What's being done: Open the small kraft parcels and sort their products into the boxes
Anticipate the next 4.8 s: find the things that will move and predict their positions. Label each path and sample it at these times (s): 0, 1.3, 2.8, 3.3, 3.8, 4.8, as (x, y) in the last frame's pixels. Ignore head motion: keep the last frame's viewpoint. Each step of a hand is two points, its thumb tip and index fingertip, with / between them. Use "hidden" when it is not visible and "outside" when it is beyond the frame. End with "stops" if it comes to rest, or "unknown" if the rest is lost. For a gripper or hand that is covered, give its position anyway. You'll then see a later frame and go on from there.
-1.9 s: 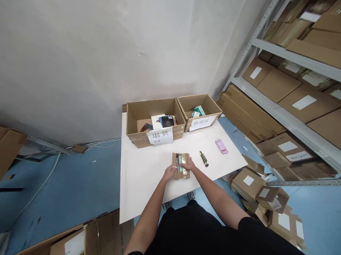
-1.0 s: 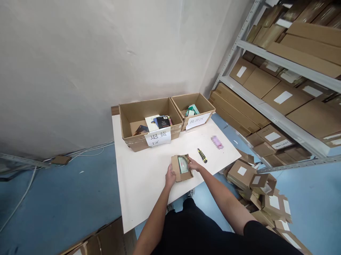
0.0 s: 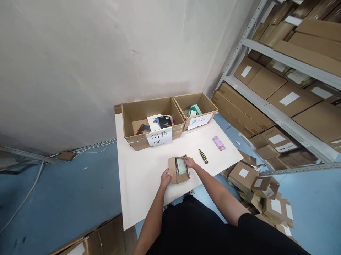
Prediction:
small kraft parcel with white padding: (180, 169) (174, 166) (174, 162) stops
yellow and black utility knife: (203, 156) (203, 156) (196, 155) (202, 159) (186, 157) (203, 157)
left hand: (172, 174)/(171, 168) (177, 176)/(172, 172) (175, 173)/(173, 167) (177, 174)/(175, 169) (178, 169)/(174, 167) (182, 175)/(182, 168)
right hand: (185, 160)/(181, 158) (203, 159)/(202, 155) (198, 158)/(197, 155) (204, 163)/(203, 161) (190, 160)/(185, 156) (202, 158)/(202, 155)

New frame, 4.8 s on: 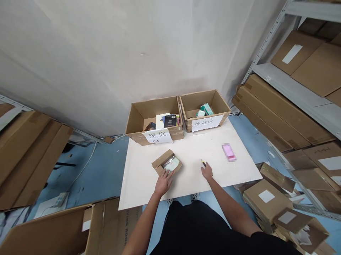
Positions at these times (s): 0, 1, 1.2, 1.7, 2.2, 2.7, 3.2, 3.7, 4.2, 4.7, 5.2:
green and white product carton: (171, 164) (171, 164) (171, 164) (173, 162) (173, 161) (172, 158) (166, 158) (165, 160) (170, 165) (171, 164) (169, 161)
left hand: (171, 180)/(174, 172) (158, 177)/(162, 167) (160, 179)/(160, 173) (164, 182)/(164, 177) (162, 182)/(165, 179) (163, 178)/(166, 172) (161, 176)/(163, 171) (158, 178)/(160, 170) (162, 182)/(165, 176) (163, 182)/(167, 176) (157, 181)/(160, 173)

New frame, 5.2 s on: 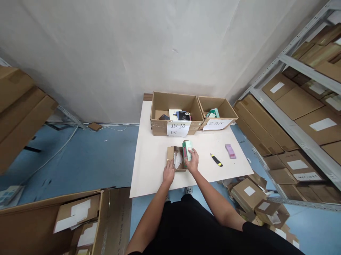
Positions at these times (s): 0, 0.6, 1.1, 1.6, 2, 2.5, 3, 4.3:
small kraft parcel with white padding: (177, 159) (162, 161) (161, 160) stops
green and white product carton: (188, 151) (190, 159) (187, 153) (198, 158) stops
white tumbler with silver lid: hidden hidden hidden (198, 157) (196, 157) (196, 156) (218, 137) (206, 133)
left hand: (173, 169)/(175, 162) (156, 172)/(159, 168) (177, 160)/(180, 154) (194, 154)/(194, 148) (193, 159)/(194, 152) (194, 161)/(195, 151) (201, 159)/(198, 142) (213, 130)/(197, 112)

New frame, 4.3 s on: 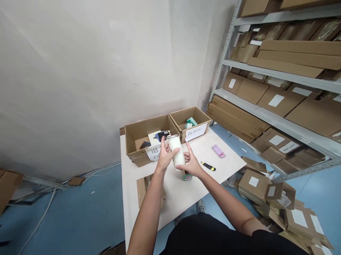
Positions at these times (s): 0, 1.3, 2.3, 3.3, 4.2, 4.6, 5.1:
green and white product carton: (187, 175) (187, 175) (187, 175) (187, 172) (186, 141) (179, 118) (179, 125)
white tumbler with silver lid: (176, 152) (182, 156) (188, 161) (187, 170) hidden hidden hidden
left hand: (179, 147)/(162, 135) (182, 150)/(170, 136) (189, 160)/(185, 151) unknown
right hand: (176, 167)/(187, 142) (181, 165)/(190, 146) (196, 171)/(195, 166) (188, 177)/(191, 167) (190, 138)/(191, 137) (185, 116)/(184, 113) (184, 127)/(182, 119)

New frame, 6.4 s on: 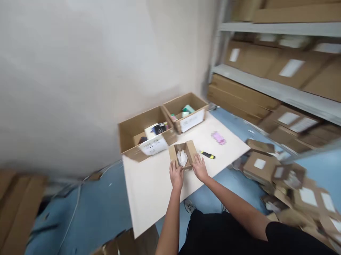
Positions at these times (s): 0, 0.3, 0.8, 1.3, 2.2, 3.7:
small kraft parcel with white padding: (183, 156) (242, 146) outside outside hidden hidden
left hand: (182, 171)/(183, 168) (238, 158)/(240, 156) outside (329, 178)/outside outside outside
right hand: (193, 167)/(190, 166) (250, 162)/(246, 159) outside outside outside outside

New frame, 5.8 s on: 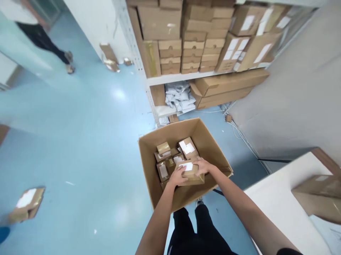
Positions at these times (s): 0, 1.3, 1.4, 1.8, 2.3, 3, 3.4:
small taped kraft parcel: (190, 172) outside outside (307, 254) outside outside outside
left hand: (187, 180)/(187, 166) outside/(307, 250) outside/(301, 238) (297, 240)/(295, 222) outside outside outside
right hand: (196, 178)/(191, 164) outside outside outside outside outside outside

